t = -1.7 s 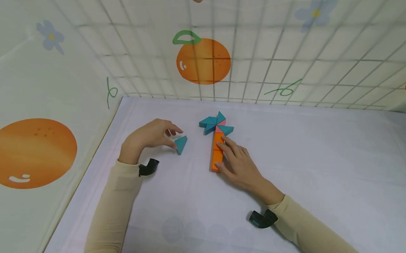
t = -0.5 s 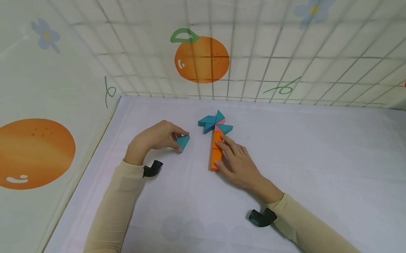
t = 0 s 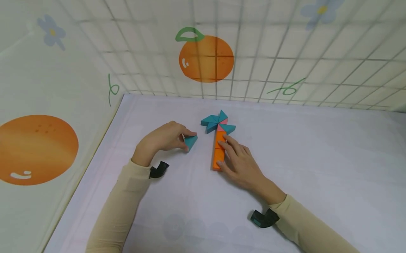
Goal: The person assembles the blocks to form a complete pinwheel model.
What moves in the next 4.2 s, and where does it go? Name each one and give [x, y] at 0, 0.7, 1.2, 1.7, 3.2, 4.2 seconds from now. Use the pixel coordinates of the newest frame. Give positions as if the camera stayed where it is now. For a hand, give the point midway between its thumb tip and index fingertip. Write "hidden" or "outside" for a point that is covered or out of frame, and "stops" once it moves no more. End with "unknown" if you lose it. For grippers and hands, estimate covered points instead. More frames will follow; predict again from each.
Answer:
teal triangular block: [190, 142] [192, 141] [192, 141] [192, 143] [209, 138] [212, 137]
left hand: [191, 143] [193, 143] [191, 144] [194, 146] [206, 143] [207, 148]

